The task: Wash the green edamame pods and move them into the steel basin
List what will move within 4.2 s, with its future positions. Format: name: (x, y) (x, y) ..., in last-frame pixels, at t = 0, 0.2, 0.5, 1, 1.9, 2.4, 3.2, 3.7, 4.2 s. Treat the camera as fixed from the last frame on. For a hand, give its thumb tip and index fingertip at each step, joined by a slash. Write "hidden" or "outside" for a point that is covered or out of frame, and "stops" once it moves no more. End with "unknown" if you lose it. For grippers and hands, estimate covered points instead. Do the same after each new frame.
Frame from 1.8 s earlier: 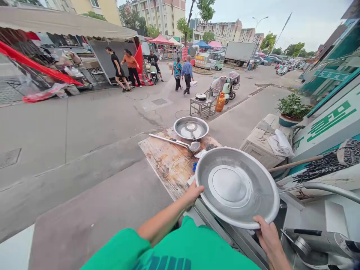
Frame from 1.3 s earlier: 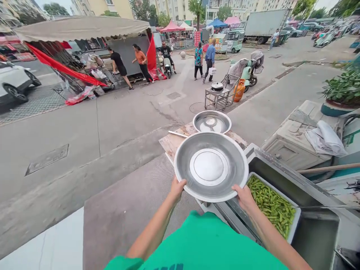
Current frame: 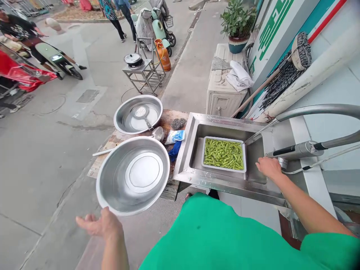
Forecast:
handful of green edamame pods: hidden hidden hidden hidden hidden hidden (223, 150) (223, 149) (230, 144)
right hand: (258, 163)/(261, 164) (258, 158)/(260, 162) (266, 154)/(266, 160) (221, 151)/(221, 145) (222, 151)/(225, 145) (228, 148)/(224, 145) (226, 151)/(228, 145) (225, 144)/(228, 146) (232, 141)/(235, 140)

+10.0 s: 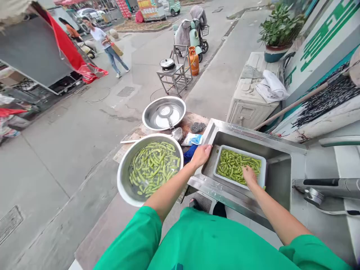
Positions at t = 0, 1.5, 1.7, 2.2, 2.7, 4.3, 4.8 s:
handful of green edamame pods: hidden (234, 170) (236, 168) (236, 170) (238, 165) (249, 161) (202, 146)
left hand: (209, 146)/(213, 147) (234, 158)/(229, 162) (236, 159)/(235, 160) (236, 158)/(227, 158) (238, 157)/(236, 160) (249, 151)/(249, 151) (195, 136)/(198, 135)
right hand: (243, 166)/(245, 165) (240, 162)/(241, 166) (239, 161)/(238, 160) (244, 159)/(244, 164) (243, 159)/(241, 162) unknown

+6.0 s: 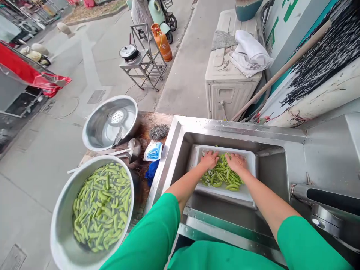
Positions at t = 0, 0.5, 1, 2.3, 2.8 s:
handful of green edamame pods: (222, 171) (219, 179) (218, 174) (67, 209) hidden
left hand: (219, 158)/(219, 153) (219, 169)/(215, 169) unknown
right hand: (227, 156)/(229, 156) (222, 169)/(225, 171) (219, 160)/(219, 161) (46, 204)/(62, 192) (193, 173)/(193, 167)

